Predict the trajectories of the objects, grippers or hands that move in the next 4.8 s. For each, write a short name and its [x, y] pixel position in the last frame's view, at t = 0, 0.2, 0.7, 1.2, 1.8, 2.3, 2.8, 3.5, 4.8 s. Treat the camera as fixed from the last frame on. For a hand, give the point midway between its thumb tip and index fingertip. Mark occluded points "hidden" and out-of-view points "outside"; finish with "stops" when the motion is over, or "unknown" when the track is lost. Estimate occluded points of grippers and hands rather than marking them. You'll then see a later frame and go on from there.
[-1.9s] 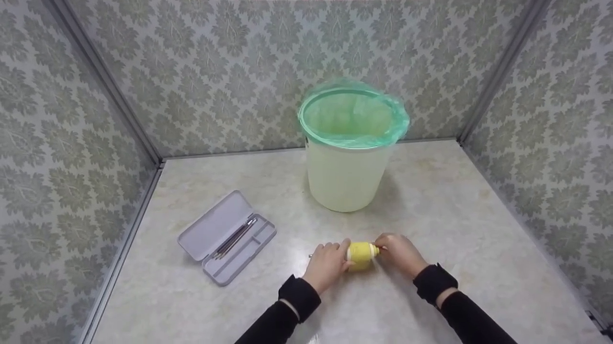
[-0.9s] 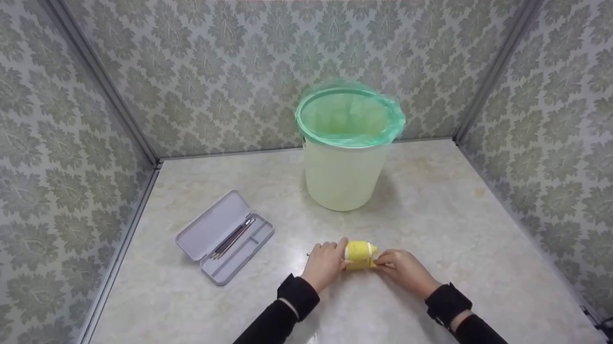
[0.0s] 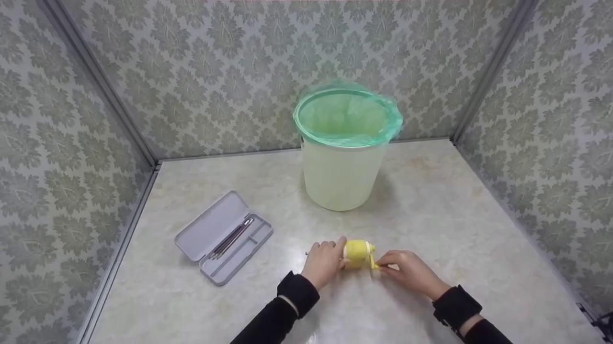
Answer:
right hand: [370, 267] [371, 266] [371, 265] [372, 259] [371, 237] [368, 232] [366, 231] [365, 238] [366, 263]

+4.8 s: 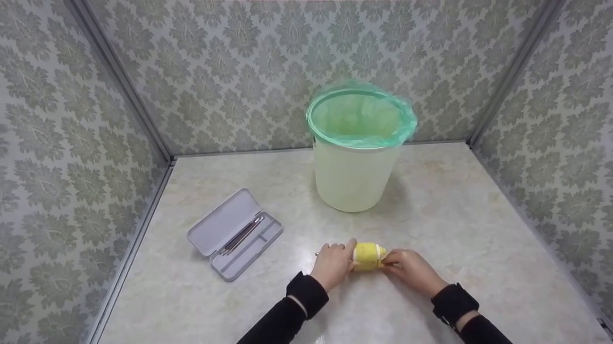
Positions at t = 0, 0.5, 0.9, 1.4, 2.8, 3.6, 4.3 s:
right hand: [375, 266] [376, 269] [379, 269] [384, 265] [384, 245] [377, 232] [375, 232]

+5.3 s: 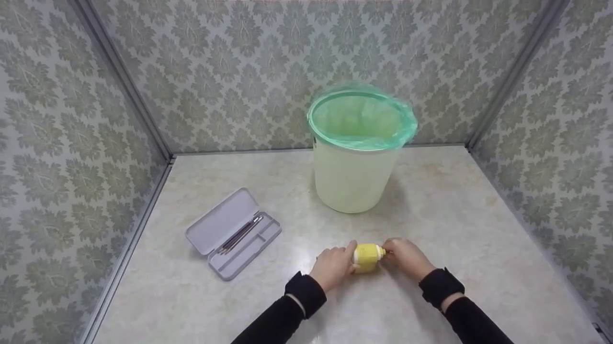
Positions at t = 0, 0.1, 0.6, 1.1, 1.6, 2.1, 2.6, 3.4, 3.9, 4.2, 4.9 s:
right hand: [376, 252] [377, 255] [374, 263] [372, 267] [376, 270] [381, 271] [383, 248] [381, 240] [380, 238] [378, 235] [372, 240]

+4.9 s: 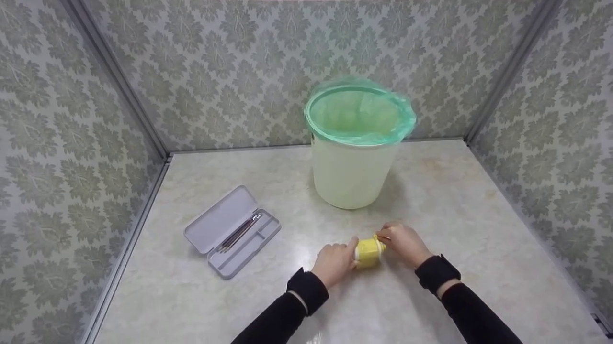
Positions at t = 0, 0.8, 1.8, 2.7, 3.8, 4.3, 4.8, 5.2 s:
right hand: [372, 236] [374, 251] [384, 263] [385, 252] [376, 230] [371, 232] [373, 246] [375, 257]

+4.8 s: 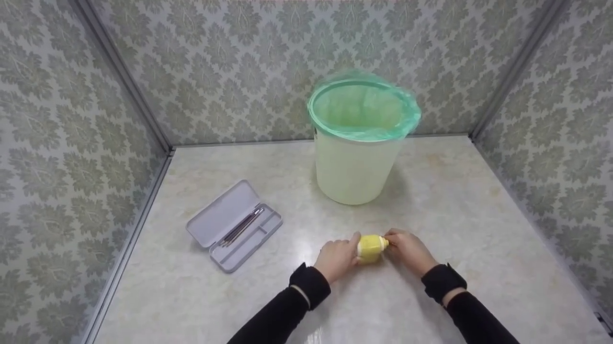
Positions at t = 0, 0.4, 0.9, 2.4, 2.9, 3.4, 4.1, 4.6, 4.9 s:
right hand: [375, 242] [377, 253] [383, 260] [379, 225] [375, 228] [380, 243] [377, 255] [382, 260] [387, 254]

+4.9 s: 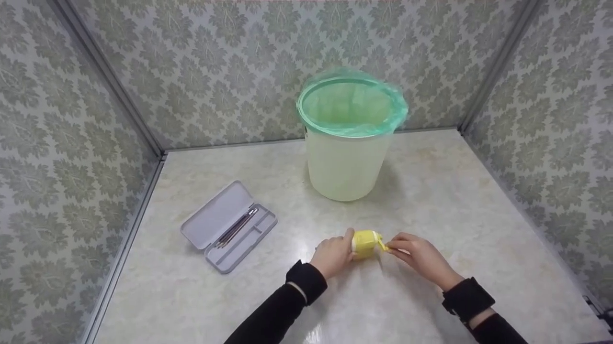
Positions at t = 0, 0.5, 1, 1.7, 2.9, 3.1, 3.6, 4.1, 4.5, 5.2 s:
right hand: [381, 248] [377, 228] [371, 220] [370, 234] [376, 254] [378, 253] [381, 245] [381, 242] [380, 236] [370, 218]

